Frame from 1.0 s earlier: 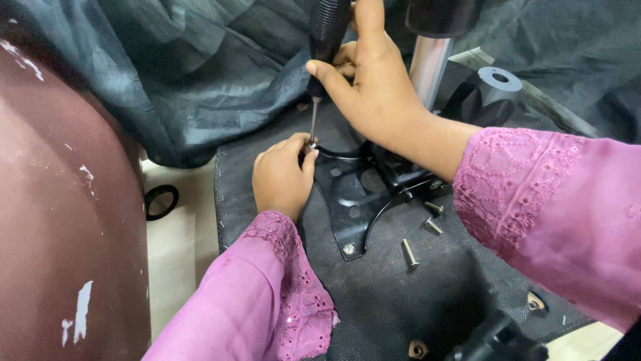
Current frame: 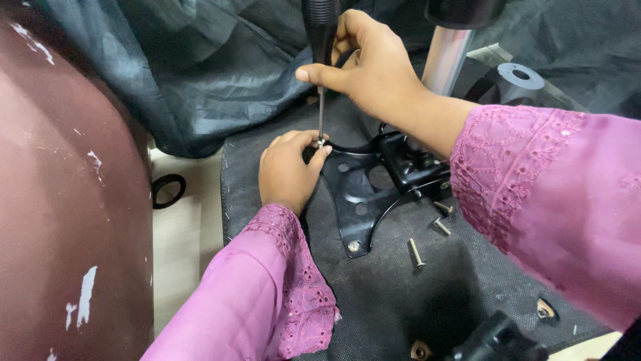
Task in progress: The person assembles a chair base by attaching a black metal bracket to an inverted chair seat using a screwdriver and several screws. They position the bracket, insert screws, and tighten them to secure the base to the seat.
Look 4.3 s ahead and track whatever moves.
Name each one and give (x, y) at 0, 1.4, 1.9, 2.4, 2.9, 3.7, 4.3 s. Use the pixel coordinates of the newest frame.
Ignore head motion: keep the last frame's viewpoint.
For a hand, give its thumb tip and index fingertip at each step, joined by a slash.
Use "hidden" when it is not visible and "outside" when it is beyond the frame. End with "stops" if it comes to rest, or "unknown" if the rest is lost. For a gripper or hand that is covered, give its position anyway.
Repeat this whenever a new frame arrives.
black-handled screwdriver: (322, 58) (319, 61) (340, 63) (355, 95) (346, 157) stops
right hand: (309, 78)/(337, 49) (300, 61)/(306, 47) (320, 55)/(331, 47) (330, 84)/(334, 68) (329, 167)/(342, 149) (334, 165)/(345, 147) (333, 161)/(340, 143)

